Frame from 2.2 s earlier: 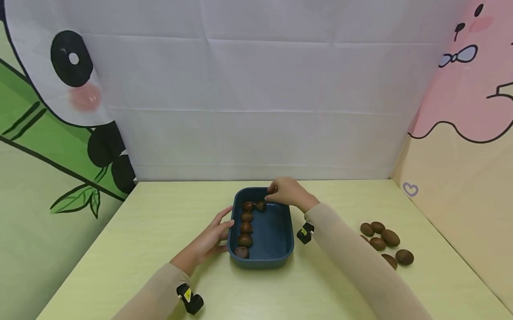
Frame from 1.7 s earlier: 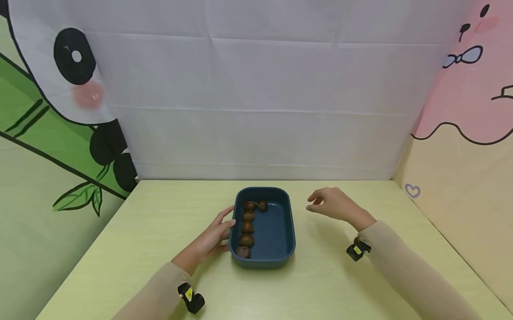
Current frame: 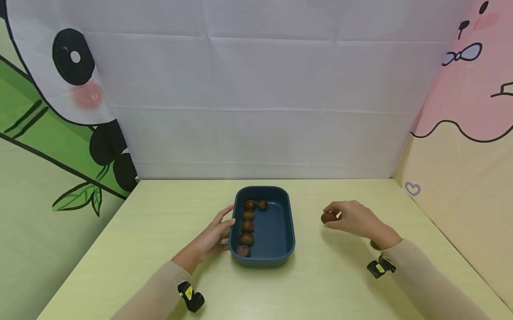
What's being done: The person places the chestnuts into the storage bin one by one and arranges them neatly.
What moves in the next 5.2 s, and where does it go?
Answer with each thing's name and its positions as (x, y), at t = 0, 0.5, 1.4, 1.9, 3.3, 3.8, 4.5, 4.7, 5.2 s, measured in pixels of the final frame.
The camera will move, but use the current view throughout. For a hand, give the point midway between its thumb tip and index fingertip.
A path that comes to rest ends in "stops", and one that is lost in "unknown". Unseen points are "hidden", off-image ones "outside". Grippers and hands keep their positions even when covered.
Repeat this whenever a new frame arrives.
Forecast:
brown chestnut: (329, 218) (289, 206) (260, 212) stops
brown chestnut: (368, 229) (368, 229) (368, 229) (368, 229) (368, 229) (368, 229) (366, 230) (366, 230) (354, 220)
right hand: (317, 219) (277, 208) (250, 213) (250, 212) (292, 204) (335, 215) (356, 229) (355, 229) (342, 221)

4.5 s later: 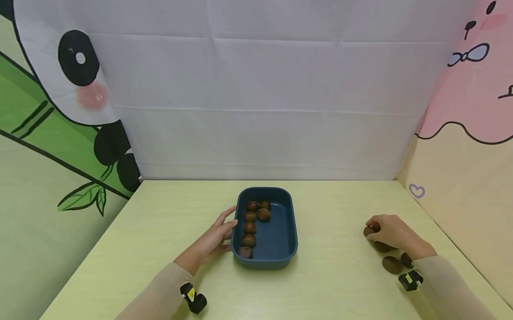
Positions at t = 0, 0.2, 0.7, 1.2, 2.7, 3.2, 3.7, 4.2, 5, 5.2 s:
brown chestnut: (370, 232) (370, 232) (357, 222) (316, 209) (264, 227) stops
right hand: (360, 230) (359, 231) (346, 222) (305, 210) (254, 227) (261, 222) (295, 222) (349, 242) (376, 264) (375, 264)

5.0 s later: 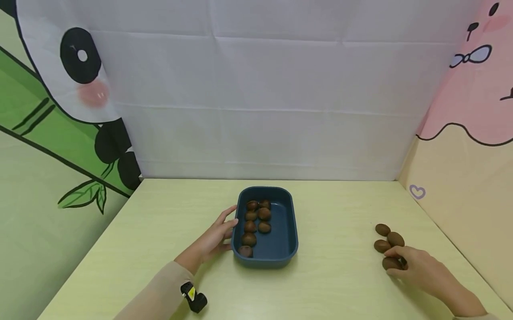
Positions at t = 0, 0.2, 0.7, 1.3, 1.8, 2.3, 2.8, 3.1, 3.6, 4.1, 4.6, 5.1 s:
brown chestnut: (392, 264) (391, 264) (361, 246) (293, 229) (266, 239) stops
right hand: (376, 264) (375, 264) (348, 246) (280, 230) (256, 240) (255, 241) (262, 236) (272, 233) (327, 229) (370, 239) (371, 246) (364, 244)

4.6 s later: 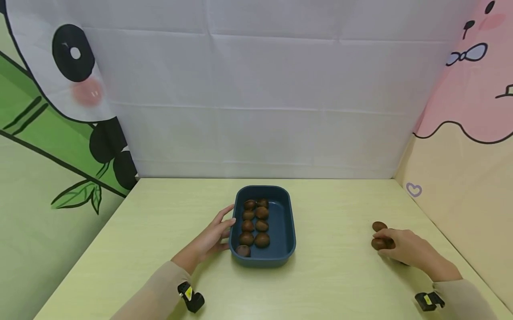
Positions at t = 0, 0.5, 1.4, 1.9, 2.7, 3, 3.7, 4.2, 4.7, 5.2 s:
brown chestnut: (379, 244) (374, 242) (303, 229) (270, 245) (260, 252) stops
right hand: (368, 245) (361, 243) (293, 231) (262, 246) (254, 255) (254, 255) (259, 248) (296, 224) (346, 219) (365, 225)

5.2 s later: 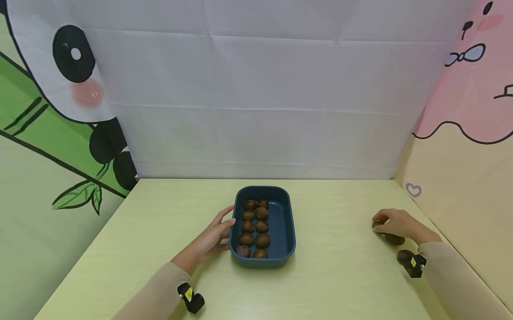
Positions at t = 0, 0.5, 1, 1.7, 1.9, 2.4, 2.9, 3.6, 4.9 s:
brown chestnut: (378, 226) (372, 220) (337, 206) (280, 214) (277, 219) (276, 227) stops
right hand: (365, 225) (358, 219) (324, 207) (269, 217) (266, 222) (266, 229) (264, 224) (302, 215) (380, 235)

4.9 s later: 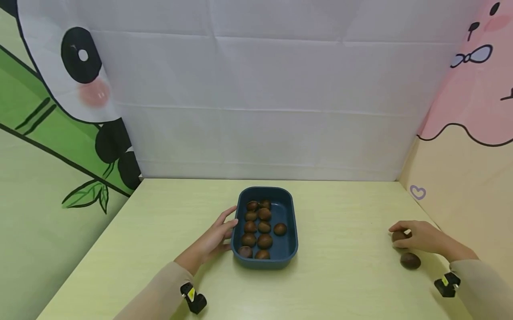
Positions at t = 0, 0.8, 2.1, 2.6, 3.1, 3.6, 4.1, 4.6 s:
brown chestnut: (400, 237) (348, 219) (279, 236) stops
right hand: (383, 237) (332, 221) (268, 241) (268, 240) (271, 234) (312, 228) (370, 242) (396, 257)

